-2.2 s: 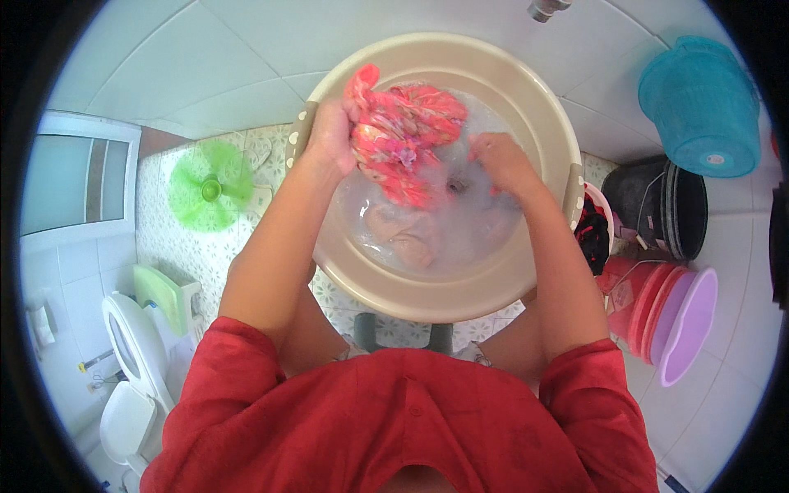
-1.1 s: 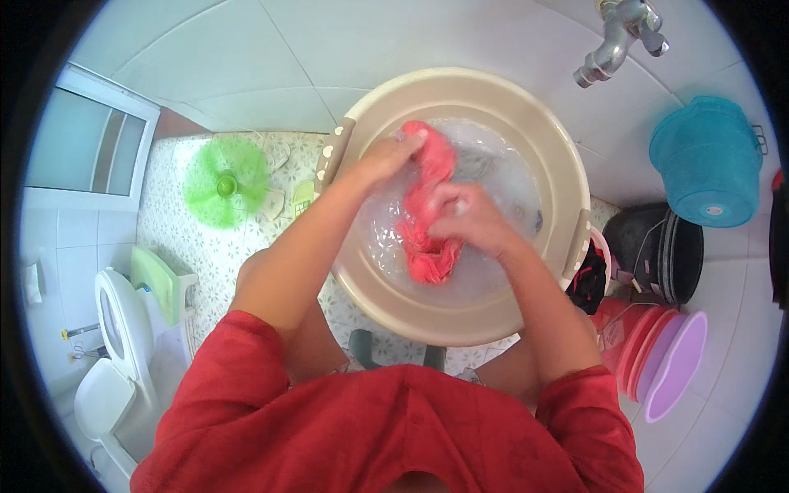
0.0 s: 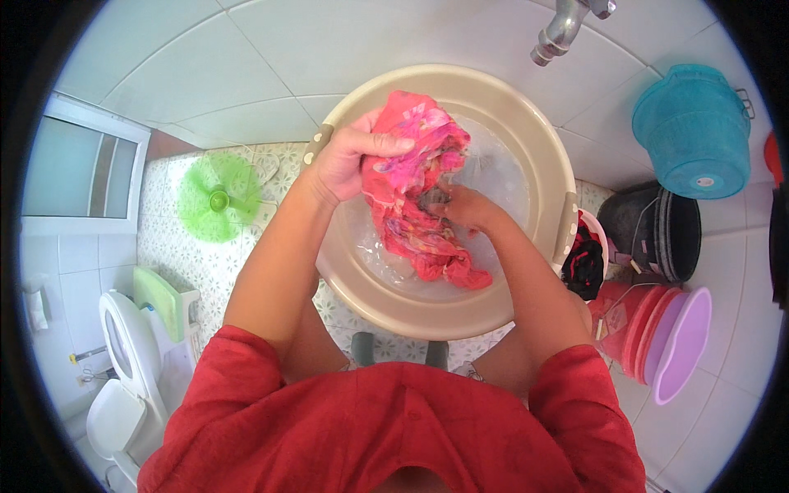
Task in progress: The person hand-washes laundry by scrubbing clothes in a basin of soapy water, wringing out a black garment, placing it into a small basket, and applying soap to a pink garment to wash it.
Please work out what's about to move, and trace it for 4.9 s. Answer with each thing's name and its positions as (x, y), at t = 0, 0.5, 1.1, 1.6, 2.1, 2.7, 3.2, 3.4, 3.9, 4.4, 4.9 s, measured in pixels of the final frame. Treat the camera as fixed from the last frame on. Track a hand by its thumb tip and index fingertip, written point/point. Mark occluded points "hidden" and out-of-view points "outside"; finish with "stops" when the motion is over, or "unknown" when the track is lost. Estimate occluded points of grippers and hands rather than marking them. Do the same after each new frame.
pink patterned garment: (413, 185) (432, 212) (435, 218) (424, 229) (393, 215) (398, 218) (407, 223) stops
small white soap bar: hidden hidden hidden (473, 193) (485, 191) (472, 177) (463, 167) (458, 161) (473, 172) (475, 169) (476, 165)
left hand: (402, 138)/(423, 108) (437, 218)/(459, 177) (422, 183)/(423, 184) (445, 196)/(442, 151) (381, 168)/(392, 138) (395, 174)/(402, 145) (414, 179)/(410, 147) (416, 181)/(412, 149) stops
right hand: (432, 201)/(435, 186) (459, 151)/(439, 156) (471, 159)/(463, 149) (464, 145)/(451, 159) (466, 139)/(477, 176) (475, 127)/(480, 165) (488, 134)/(451, 142) (473, 138)/(452, 137) (474, 135)/(463, 129) (491, 122)/(492, 157) (485, 126)/(499, 156)

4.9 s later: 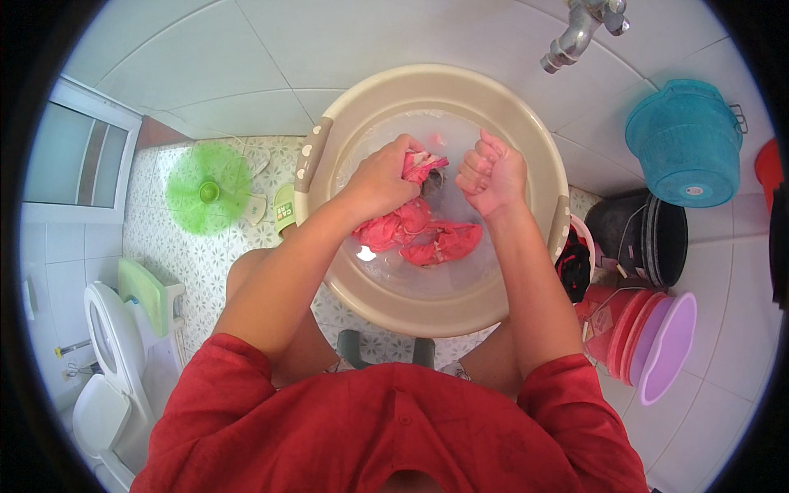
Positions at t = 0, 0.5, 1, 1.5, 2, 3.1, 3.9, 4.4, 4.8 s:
small white soap bar: (475, 164) (476, 161) (484, 167) (488, 167) (493, 168) hidden (467, 171) (468, 154) (482, 179)
left hand: (411, 182)/(417, 148) (409, 182)/(415, 148) (410, 183)/(417, 148) (412, 184)/(418, 149) (410, 185)/(417, 148) (415, 169)/(428, 139) stops
right hand: (486, 127)/(499, 156) (498, 130)/(481, 142) (491, 123)/(478, 134) (487, 126)/(491, 156) (497, 134)/(491, 153) (484, 125)/(484, 160) (486, 128)/(444, 133) (479, 134)/(459, 134) (484, 127)/(468, 152)

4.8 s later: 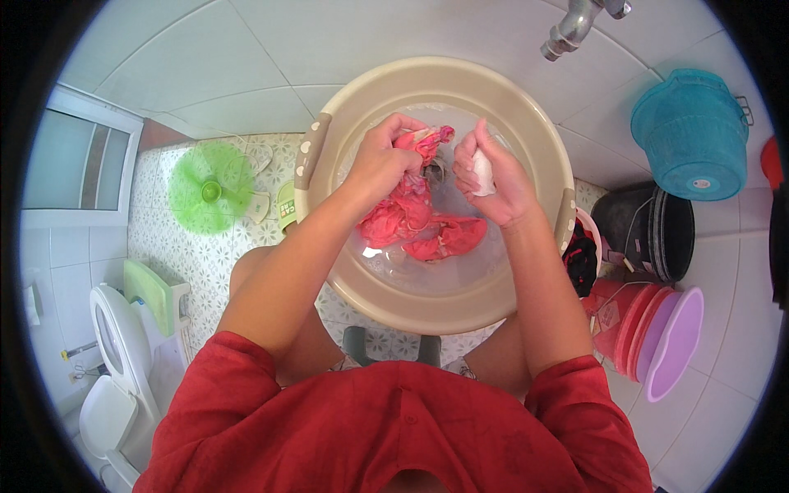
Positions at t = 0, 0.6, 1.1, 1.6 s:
small white soap bar: (482, 173) (479, 163) (476, 156) hidden
right hand: (482, 119)/(466, 146) (493, 123)/(494, 152) (481, 121)/(464, 124) (487, 114)/(489, 148)

